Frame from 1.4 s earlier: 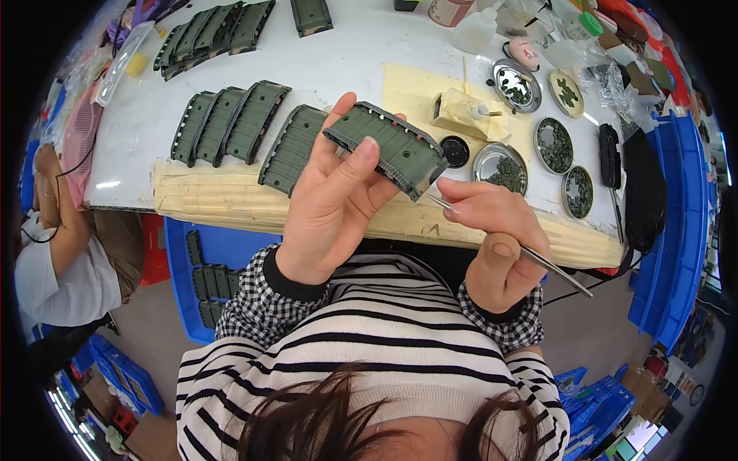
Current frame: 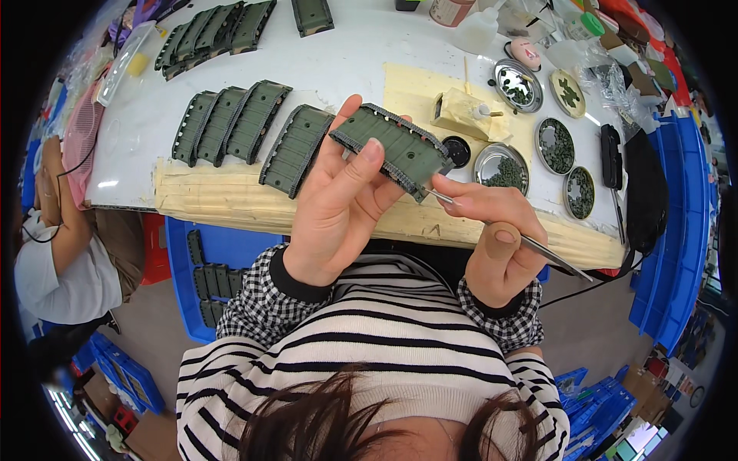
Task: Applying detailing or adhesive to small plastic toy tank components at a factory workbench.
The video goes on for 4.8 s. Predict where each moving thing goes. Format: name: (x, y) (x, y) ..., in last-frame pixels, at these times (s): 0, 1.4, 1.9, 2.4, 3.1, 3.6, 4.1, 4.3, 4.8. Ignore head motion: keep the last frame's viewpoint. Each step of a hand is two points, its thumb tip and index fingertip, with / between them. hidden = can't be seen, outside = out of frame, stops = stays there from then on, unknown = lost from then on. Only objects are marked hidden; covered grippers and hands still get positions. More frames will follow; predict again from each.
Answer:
green camouflage toy tank hull: hidden (400, 150) (404, 140) (400, 108) (416, 122) (413, 137) (404, 140) stops
metal tweezers: (512, 235) (494, 277) (548, 260) (543, 252) (516, 222) (523, 255) (516, 255) (515, 255) (511, 253)
right hand: (480, 219)/(454, 201) (435, 265)/(449, 223) (565, 308)/(537, 220) (533, 262)/(520, 195) (485, 221)/(492, 196) (462, 229)/(485, 187) (465, 218)/(479, 184) (468, 218)/(479, 184) (467, 213)/(472, 180)

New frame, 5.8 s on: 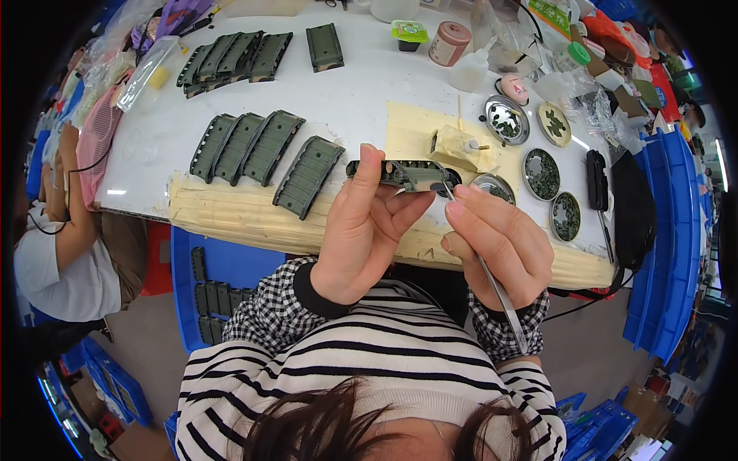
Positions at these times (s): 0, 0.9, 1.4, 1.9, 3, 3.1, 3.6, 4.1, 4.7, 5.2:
green camouflage toy tank hull: (404, 175) (393, 165) (417, 179) (416, 178) (397, 203) (397, 209) (399, 211) (400, 204) stops
metal tweezers: (488, 271) (511, 204) (520, 200) (512, 199) (543, 171) (543, 169) (545, 164) (539, 170) (551, 163) (568, 166)
left hand: (356, 145)/(410, 155) (351, 158)/(410, 175) (373, 169)/(425, 193) (373, 168)/(424, 192) (390, 201)/(404, 188) (396, 208)/(407, 195) (405, 214)/(409, 184) (405, 216)/(383, 143) (402, 217)/(412, 189) (405, 215)/(416, 209)
right hand: (454, 231)/(453, 203) (497, 155)/(507, 147) (488, 142)/(499, 144) (477, 143)/(493, 143) (537, 172)/(543, 167) (532, 170)/(538, 170) (534, 168)/(542, 169) (534, 169)/(542, 166) (539, 163)/(545, 162) (553, 159)/(555, 157)

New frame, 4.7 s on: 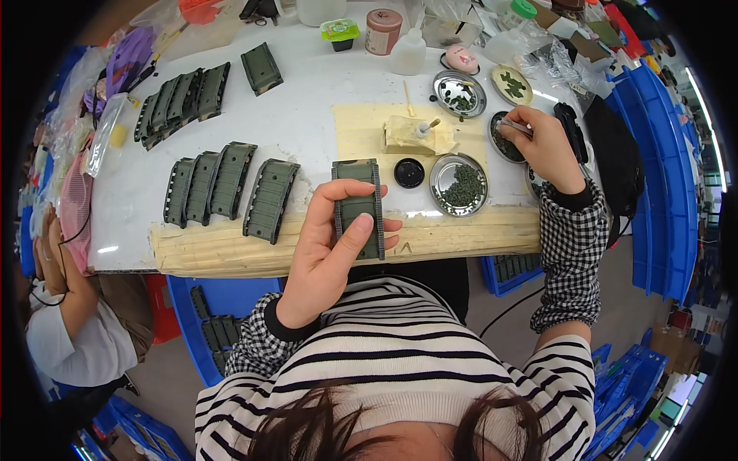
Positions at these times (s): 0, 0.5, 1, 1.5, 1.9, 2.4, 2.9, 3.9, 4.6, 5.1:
green camouflage toy tank hull: (357, 209) (359, 208) (370, 204) (362, 210) (377, 216) (376, 218) (378, 220) (356, 221) (371, 187) (372, 194)
metal tweezers: (518, 127) (536, 126) (454, 259) (453, 262) (453, 227) (447, 249) (477, 237) hidden hidden hidden
small clear jar with green lid: (517, 14) (517, 14) (517, 14) (517, 14) (517, 14) (517, 14) (517, 14) (571, 35) hidden hidden
left hand: (366, 220)/(370, 190) (368, 218)/(379, 208) (371, 212)/(394, 215) (376, 224)/(373, 188) (379, 236)/(335, 158) (379, 236)/(352, 166) (381, 237)/(355, 162) (362, 241)/(337, 163) (376, 206)/(353, 135) (377, 211)/(356, 142)
right hand: (505, 130)/(511, 127) (518, 122)/(520, 119) (409, 219)/(404, 202) (410, 214)/(411, 199) (415, 186)/(417, 171) (421, 208)/(411, 181) (446, 181)/(443, 151) (567, 18)/(576, 19) (624, 15)/(642, 21) (616, 28)/(641, 42)

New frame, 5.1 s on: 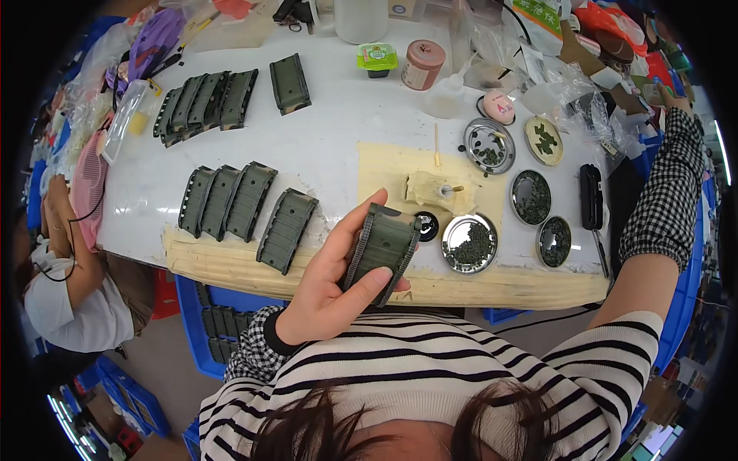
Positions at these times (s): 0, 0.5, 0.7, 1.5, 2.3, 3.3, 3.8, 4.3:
green camouflage toy tank hull: (383, 252) (393, 247) (405, 237) (406, 245) (435, 276) (414, 264) (405, 262) (409, 267)
metal tweezers: hidden hidden hidden hidden (590, 252) (524, 341) (477, 328) (451, 301)
left hand: (385, 272)/(375, 195) (398, 263)/(376, 187) (412, 257)/(389, 179) (417, 261)/(405, 189) (439, 290)/(428, 202) (408, 259)/(417, 280) (407, 270)/(409, 229) (402, 284)/(396, 207)
right hand: (656, 81)/(679, 99) (664, 69)/(683, 82) unknown

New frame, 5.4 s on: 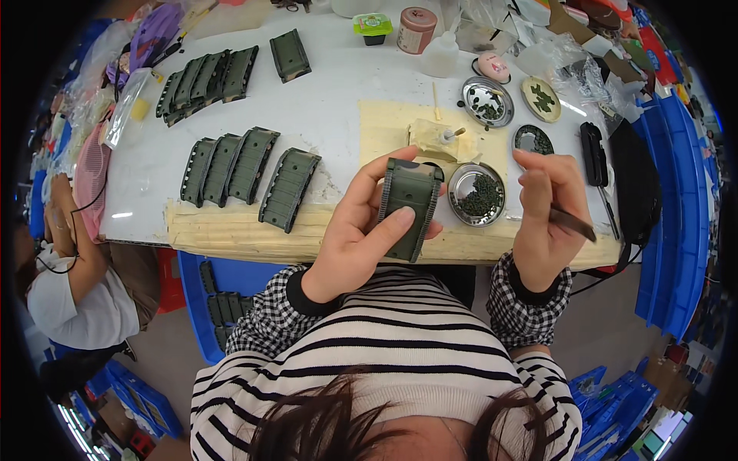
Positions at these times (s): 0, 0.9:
green camouflage toy tank hull: (407, 209) (390, 220)
metal tweezers: (560, 217) (553, 203)
thin glue applicator stick: (458, 133) (486, 149)
left hand: (411, 211)/(408, 150) (381, 189)/(423, 167)
right hand: (516, 170)/(518, 153) (499, 146)/(499, 133)

